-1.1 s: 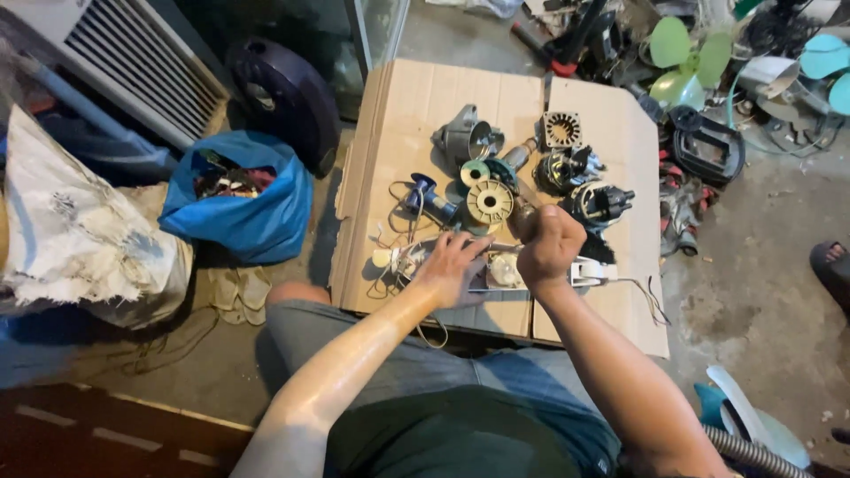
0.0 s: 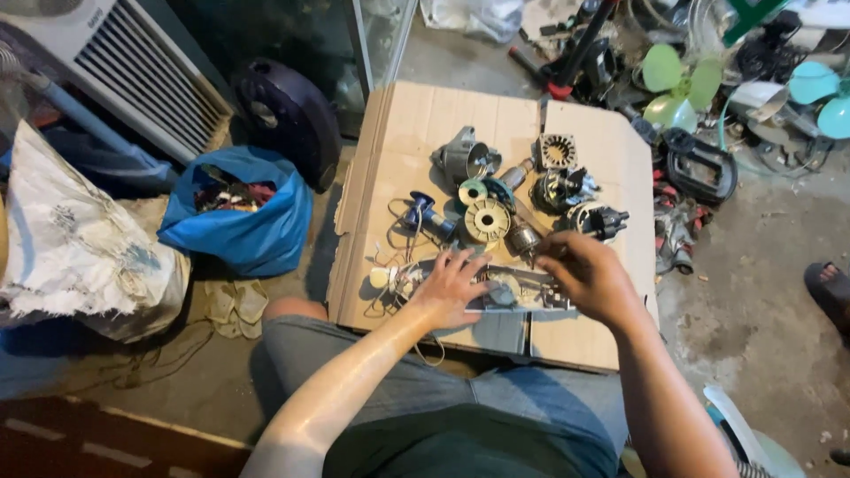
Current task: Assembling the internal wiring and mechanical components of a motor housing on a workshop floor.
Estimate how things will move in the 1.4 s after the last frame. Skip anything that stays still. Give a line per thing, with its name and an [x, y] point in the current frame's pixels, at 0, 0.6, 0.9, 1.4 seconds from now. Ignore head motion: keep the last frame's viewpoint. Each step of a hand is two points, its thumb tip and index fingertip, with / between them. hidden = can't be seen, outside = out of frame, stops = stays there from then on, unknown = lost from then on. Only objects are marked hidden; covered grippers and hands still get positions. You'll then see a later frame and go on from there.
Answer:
long thin screwdriver: [545, 263] [590, 220] [581, 220] [590, 214]
left hand: [478, 314]/[490, 285] [498, 328]/[498, 272] [511, 276]/[500, 244] [502, 280]/[498, 249]
right hand: [540, 267]/[543, 249] [623, 212]/[614, 211] [619, 209]/[612, 210] [624, 200]/[616, 201]

